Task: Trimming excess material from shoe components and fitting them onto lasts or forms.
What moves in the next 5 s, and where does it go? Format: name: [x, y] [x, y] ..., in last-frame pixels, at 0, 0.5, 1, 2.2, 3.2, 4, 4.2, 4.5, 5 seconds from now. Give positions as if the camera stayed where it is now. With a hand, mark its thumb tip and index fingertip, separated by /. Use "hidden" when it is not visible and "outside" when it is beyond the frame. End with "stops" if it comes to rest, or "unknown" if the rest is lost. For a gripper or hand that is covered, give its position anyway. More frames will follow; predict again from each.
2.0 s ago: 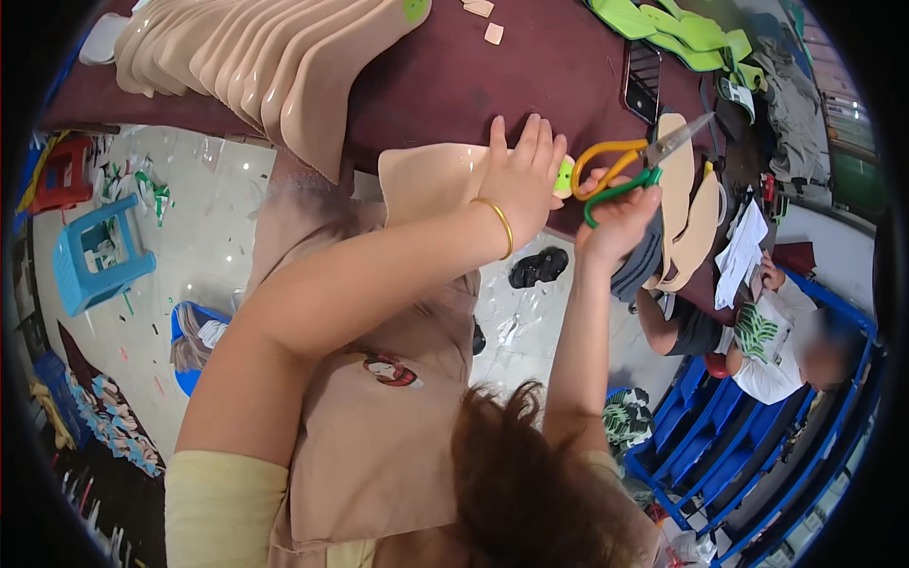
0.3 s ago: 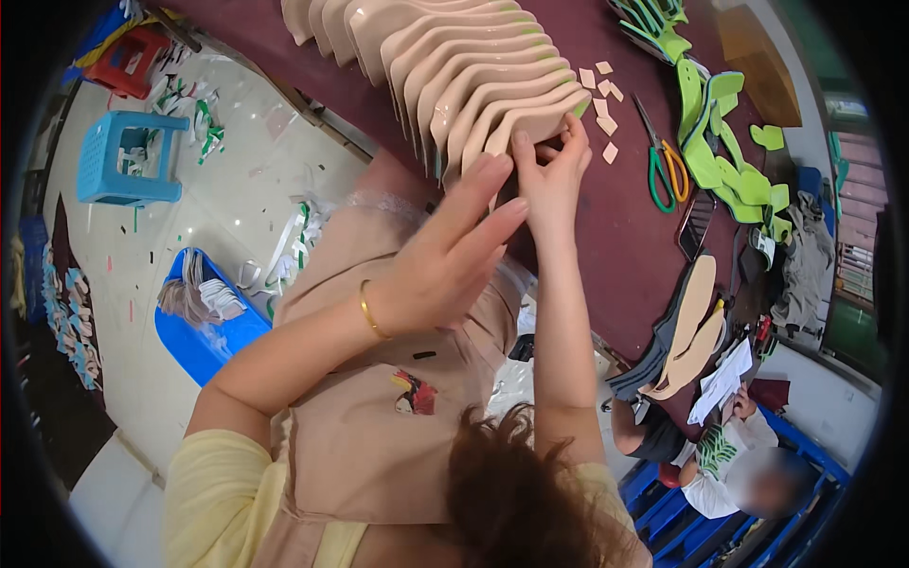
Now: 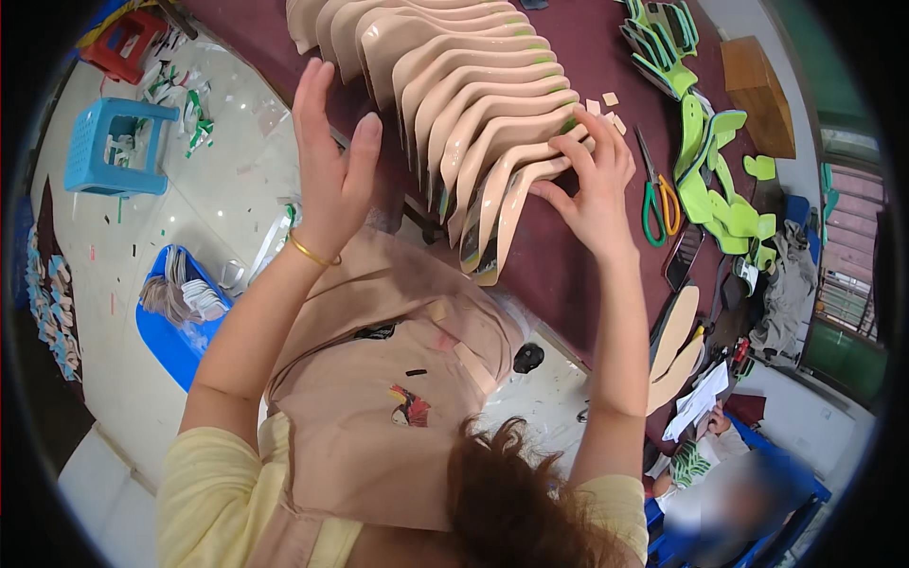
beige covered insole: [523, 185] [532, 201] [513, 182] [499, 126] [500, 112] stops
stack of beige covered insoles: [454, 85] [448, 82] [435, 78] [428, 10] stops
beige cover sheet: [675, 334] [675, 334] [675, 334] [675, 334] [675, 334] [671, 322] [673, 319] [673, 310] [684, 316]
left hand: [378, 128]/[335, 72] [397, 109]/[333, 61] [399, 115]/[338, 64] unknown
right hand: [538, 185]/[555, 141] [532, 139]/[539, 78] [503, 88]/[521, 81] [544, 108]/[562, 103] [514, 185]/[548, 183] [654, 307]/[659, 311] [659, 307]/[662, 310] [657, 299]/[661, 303] [675, 324]/[675, 325]

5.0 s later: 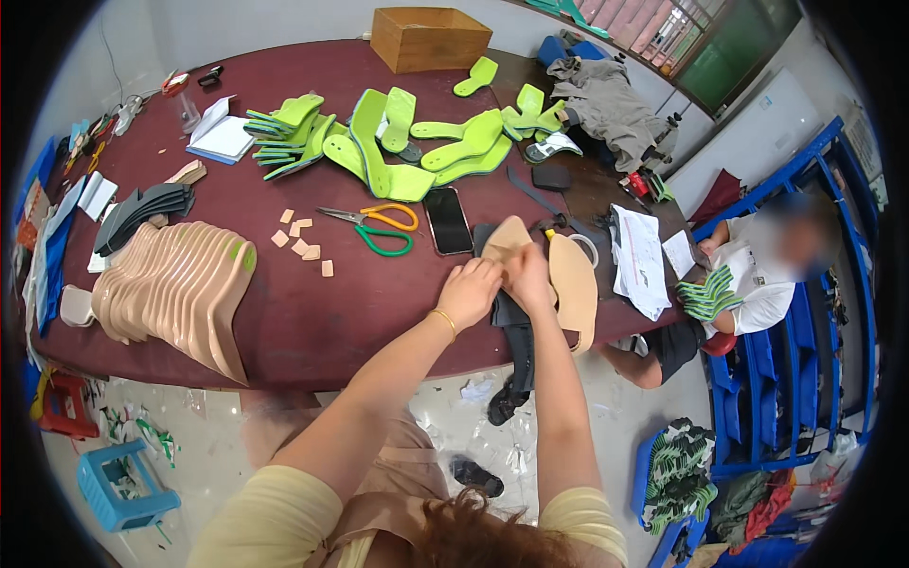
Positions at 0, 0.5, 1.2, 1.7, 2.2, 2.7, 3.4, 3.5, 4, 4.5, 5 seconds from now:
beige cover sheet: [507, 248] [740, 384] [327, 326] [323, 330] [321, 329] [324, 335] [323, 339] [323, 340] [278, 330] [278, 330] [324, 326]
green insole with white underside: [466, 143] [466, 143] [466, 143] [467, 144] [481, 133] [373, 86] [346, 127] [354, 121] [336, 272] [301, 336] [344, 335]
left hand: [497, 282]/[500, 267] [499, 291]/[496, 275] [313, 315]/[328, 306] [318, 333]/[329, 341] [322, 334]/[329, 342] [319, 327]/[327, 333] [323, 327]/[332, 328] [324, 324]/[330, 321] [314, 311]/[297, 294] [327, 345]/[322, 344] [304, 313]/[284, 308]
right hand: [519, 258]/[523, 257] [764, 396]/[762, 392] [378, 275]/[378, 272] [456, 145]/[474, 158] [461, 146]/[489, 145] [372, 147]/[399, 117] [363, 174]/[382, 154] [356, 175]/[378, 159] [344, 332]/[361, 296] [325, 381]/[332, 349] [346, 379]/[361, 342]

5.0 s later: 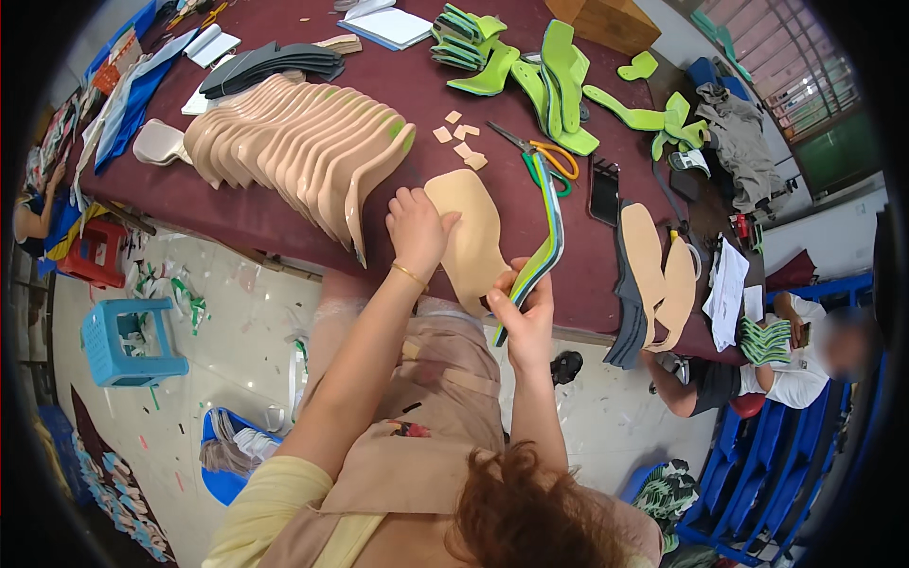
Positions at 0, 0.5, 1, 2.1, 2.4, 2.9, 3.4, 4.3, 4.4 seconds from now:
beige cover sheet: [467, 234] [446, 236] [469, 254] [456, 237] [451, 251] [452, 267] [457, 244] [478, 231] [491, 226]
green insole with white underside: [548, 244] [501, 270] [488, 270] [455, 255] [443, 276] [444, 286] [446, 258] [462, 249] [478, 244]
left hand: [443, 216]/[424, 203] [438, 236]/[461, 217] [424, 225]/[478, 217] [444, 240]/[463, 228] [431, 225]/[457, 224] [432, 226]/[462, 230] [457, 225]/[473, 215] [476, 255]/[487, 231] [481, 254]/[488, 236]
right hand: [492, 293]/[516, 261] [480, 320]/[501, 290] [481, 324]/[501, 287] [464, 319]/[489, 275] [495, 300]/[485, 272] [484, 301]/[465, 298] [468, 290]/[461, 274] [482, 281]/[485, 252] [494, 262]/[500, 238]

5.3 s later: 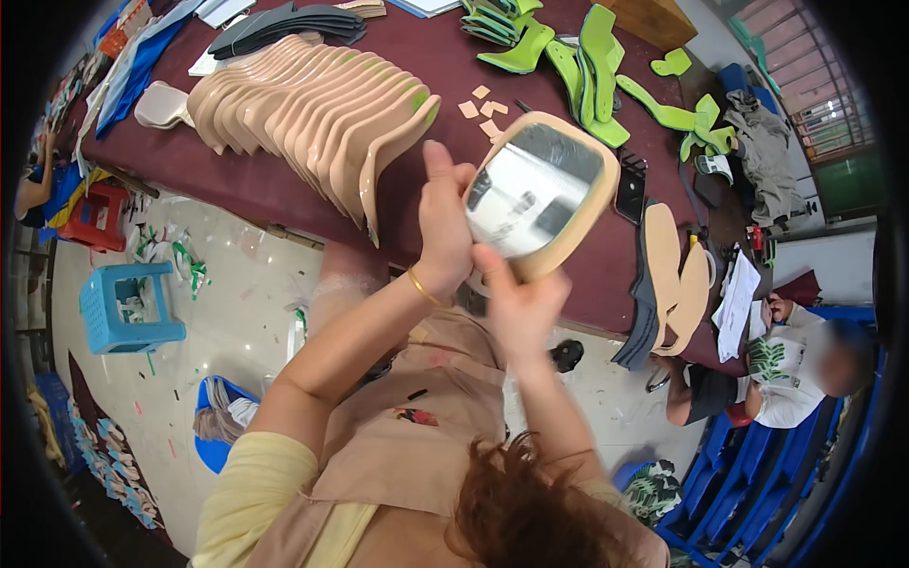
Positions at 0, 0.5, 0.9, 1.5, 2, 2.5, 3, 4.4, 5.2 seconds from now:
green and orange scissors: [566, 142] [566, 142] [566, 142] [566, 142] [566, 142] [566, 142] [566, 142] [566, 142] [521, 250]
beige cover sheet: [543, 202] [505, 183] [479, 185] [510, 193] [519, 207] [498, 188] [517, 190] [459, 309] [443, 321]
green insole with white underside: [523, 210] [508, 198] [490, 193] [511, 207] [520, 228] [522, 209] [534, 214] [469, 283] [451, 301]
left hand: [435, 145]/[497, 189] [516, 209]/[529, 195] [512, 202]/[533, 207] [525, 223]/[539, 224] [532, 227]/[551, 231] [559, 249]/[574, 235] [561, 247]/[571, 233] [507, 247]/[503, 246] [473, 187]/[480, 208]
right hand: [479, 249]/[496, 233] [510, 238]/[511, 212] [527, 262]/[529, 227] [544, 212]/[538, 238] [536, 239]/[539, 218] [567, 265]/[577, 249] [591, 266]/[593, 279] [512, 251]/[515, 255] [499, 297]/[514, 226]

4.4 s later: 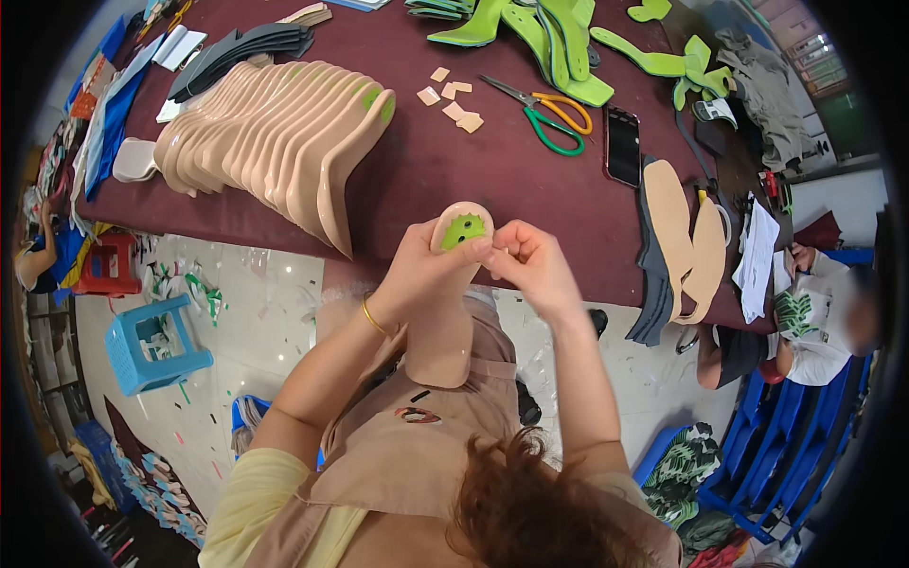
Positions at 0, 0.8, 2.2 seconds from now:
green and orange scissors: [541, 109] [499, 242] [526, 139]
beige cover sheet: [443, 312] [424, 330] [434, 328]
green insole with white underside: [450, 284] [429, 308] [436, 292]
small beige offcut: hidden [457, 194] [464, 172]
left hand: [484, 240]/[483, 238] [435, 183]/[444, 205] [416, 195]/[451, 203]
right hand: [493, 243]/[498, 246] [483, 295]/[491, 214] [440, 230]/[458, 258]

